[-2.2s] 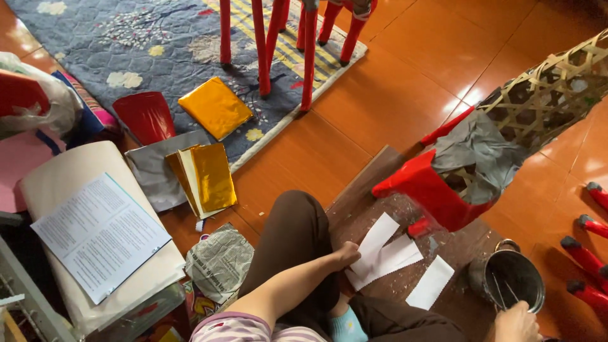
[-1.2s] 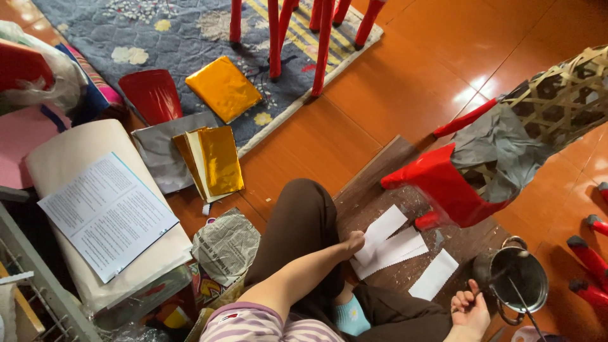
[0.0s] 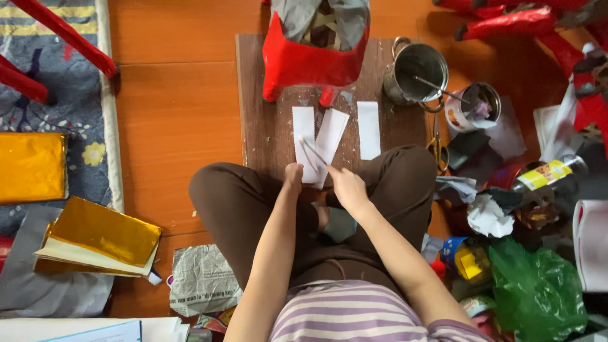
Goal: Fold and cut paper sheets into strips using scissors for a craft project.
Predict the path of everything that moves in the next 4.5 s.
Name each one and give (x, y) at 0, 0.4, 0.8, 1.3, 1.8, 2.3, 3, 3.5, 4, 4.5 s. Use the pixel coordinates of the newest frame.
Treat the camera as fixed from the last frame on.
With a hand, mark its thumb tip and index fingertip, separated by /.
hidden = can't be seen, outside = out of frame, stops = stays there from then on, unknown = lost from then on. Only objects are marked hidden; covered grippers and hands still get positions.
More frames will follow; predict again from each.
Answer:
thin glue brush: (316, 154) (328, 191) (331, 194) (313, 130) (321, 139) (351, 126) (410, 82) (417, 82) stops
red paper strip with white back: (304, 141) (305, 138) (305, 138) (302, 145) (300, 139) (304, 126) (296, 123) (313, 146) (301, 99) (288, 31)
left hand: (303, 165)/(301, 164) (300, 166)/(298, 164) (304, 168)/(300, 165) (302, 167)/(298, 167) (304, 164)/(299, 161) (308, 166)/(312, 152) (300, 153)/(297, 149) (317, 163)/(329, 151) (258, 114)/(258, 105) (228, 22)/(233, 25)
right hand: (338, 174)/(328, 167) (356, 212)/(341, 200) (355, 214)/(342, 202) (327, 149)/(322, 151) (340, 155)/(331, 150) (370, 151)/(366, 142) (414, 100)/(411, 88) (321, 158)/(319, 141) (360, 94)/(356, 95) (360, 23)/(349, 41)

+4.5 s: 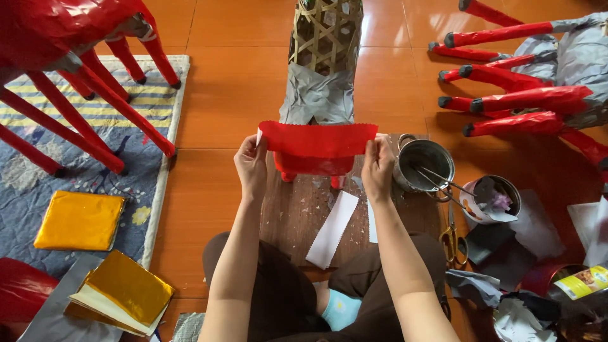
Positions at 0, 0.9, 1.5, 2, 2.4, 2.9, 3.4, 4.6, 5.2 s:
thin glue brush: (435, 184) (435, 184) (435, 184) (435, 184) (435, 184) (435, 184) (452, 192) (406, 201) (387, 235)
red paper strip with white back: (333, 229) (333, 229) (333, 229) (333, 229) (333, 229) (333, 229) (338, 226) (322, 221) (309, 221)
left hand: (267, 135)/(270, 137) (271, 129)/(278, 136) (265, 142)/(266, 132) (278, 142)/(282, 122) (280, 143)/(281, 123) (277, 144)/(276, 128) (325, 243)/(314, 238) (306, 243)/(310, 229) (306, 246)/(304, 233)
right hand: (369, 139)/(362, 150) (355, 132)/(349, 143) (364, 142)/(371, 119) (334, 153)/(352, 124) (332, 152)/(349, 121) (336, 156)/(360, 122) (419, 182)/(417, 177) (405, 200)/(398, 198) (393, 246)/(381, 239)

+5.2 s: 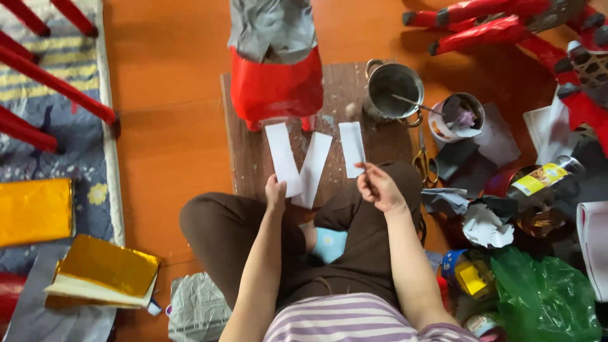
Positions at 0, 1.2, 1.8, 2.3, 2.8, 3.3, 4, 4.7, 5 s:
thin glue brush: (361, 157) (297, 193) (283, 141) (285, 132) (381, 145) (406, 111) stops
red paper strip with white back: (283, 159) (283, 151) (284, 161) (287, 151) (282, 143) (283, 151) (311, 164) (299, 162) (295, 142)
left hand: (284, 184)/(280, 172) (286, 175)/(284, 178) (287, 183)/(285, 185) (291, 188)/(287, 172) (290, 180)/(288, 170) (287, 182)/(285, 178) (303, 175)/(300, 169) (251, 184)/(255, 178) (241, 156)/(242, 149)
right hand: (367, 166)/(356, 162) (328, 215)/(316, 205) (304, 161)/(294, 153) (301, 158)/(291, 149) (378, 162)/(373, 155) (385, 125)/(374, 121) (325, 154)/(322, 151) (344, 152)/(342, 148) (353, 115)/(351, 116)

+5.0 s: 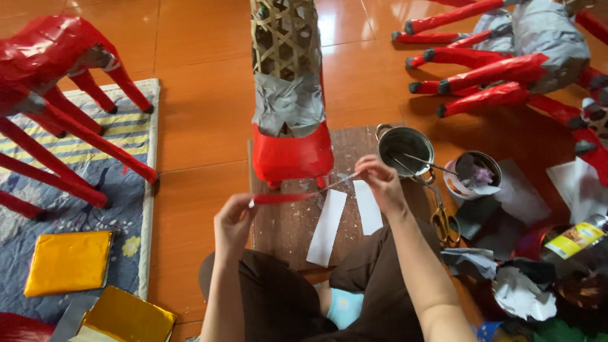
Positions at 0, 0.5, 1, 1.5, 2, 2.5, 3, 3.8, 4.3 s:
red paper strip with white back: (304, 194) (278, 135) (282, 130) (286, 130) stops
left hand: (258, 205)/(260, 199) (213, 148)/(203, 124) (223, 144)/(223, 118) (237, 144)/(239, 117) (230, 145)/(231, 116) (248, 143)/(249, 117) (253, 137)/(253, 119) (250, 145)/(253, 128) (253, 146)/(256, 128)
right hand: (356, 172)/(354, 172) (338, 125)/(335, 144) (336, 123)/(329, 138) (329, 127)/(322, 137) (335, 134)/(328, 139) (327, 129)/(326, 137) (314, 124)/(316, 120) (320, 141)/(318, 116) (318, 144)/(316, 120)

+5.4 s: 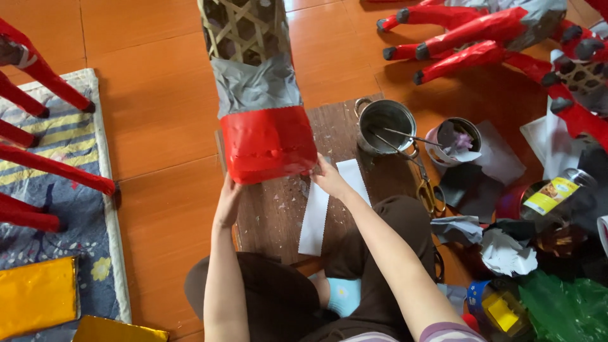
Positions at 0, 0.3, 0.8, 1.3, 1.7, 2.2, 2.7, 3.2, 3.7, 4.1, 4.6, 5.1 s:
thin glue brush: (396, 149) (396, 149) (396, 149) (396, 149) (396, 149) (396, 149) (396, 149) (396, 149) (396, 149) (383, 128) (387, 128) (368, 145)
red paper strip with white back: (314, 219) (314, 219) (314, 219) (314, 219) (314, 219) (314, 219) (314, 219) (320, 197) (324, 206) (322, 214) (323, 215) (314, 217)
bamboo horse frame partly covered in red and grey paper: (257, 85) (269, 98) (294, 94) (296, 88) (289, 86) (288, 85) (269, 88) (264, 69) stops
left hand: (248, 177)/(235, 159) (255, 180)/(251, 169) (262, 180)/(267, 170) (272, 191)/(267, 172) (274, 194)/(265, 177) (276, 194)/(267, 177) (269, 185)/(248, 162) (289, 210)/(278, 201) (303, 214)/(301, 210) (307, 221)/(300, 213) (308, 226)/(299, 215) (288, 224)/(286, 219)
right hand: (309, 175)/(306, 148) (305, 187)/(308, 171) (316, 190)/(316, 175) (309, 191)/(312, 178) (305, 185)/(312, 175) (312, 182)/(316, 174) (329, 202)/(328, 193) (315, 229)/(317, 222) (314, 231)/(310, 225) (372, 141)/(382, 133) (392, 142)/(390, 141) (368, 164)/(366, 162)

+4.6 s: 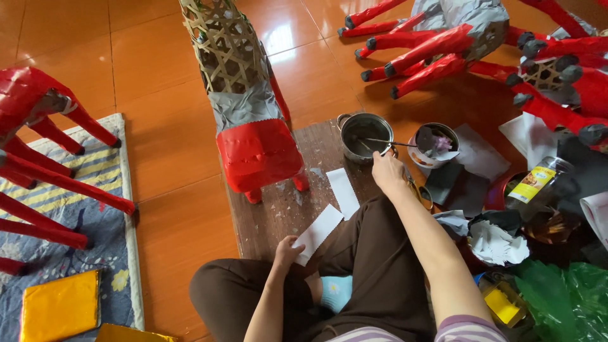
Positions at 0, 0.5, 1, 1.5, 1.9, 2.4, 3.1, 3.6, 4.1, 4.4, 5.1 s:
thin glue brush: (368, 147) (351, 163) (356, 171) (304, 219) (293, 201) (312, 254) (290, 211) (301, 209) (350, 214) (369, 171) (369, 177)
red paper strip with white back: (317, 234) (309, 236) (287, 219) (297, 219) (297, 218) (292, 213) (297, 226) (292, 224) (287, 230) (281, 228) (269, 223)
left hand: (307, 246)/(298, 237) (288, 246)/(286, 241) (285, 236)/(286, 232) (301, 234)/(299, 233) (307, 237)/(307, 237) (299, 228)/(299, 233) (302, 243)/(302, 246) (300, 252)/(293, 239) (293, 265)/(296, 255) (286, 254)/(285, 252) (227, 237)/(226, 236)
right hand: (377, 160)/(376, 159) (356, 182)/(355, 180) (362, 174)/(351, 176) (327, 233)/(321, 226) (316, 216)/(308, 209) (340, 271)/(330, 262) (312, 226)/(302, 220) (322, 225)/(312, 217) (351, 233)/(348, 227) (364, 191)/(366, 173) (320, 201)/(319, 200)

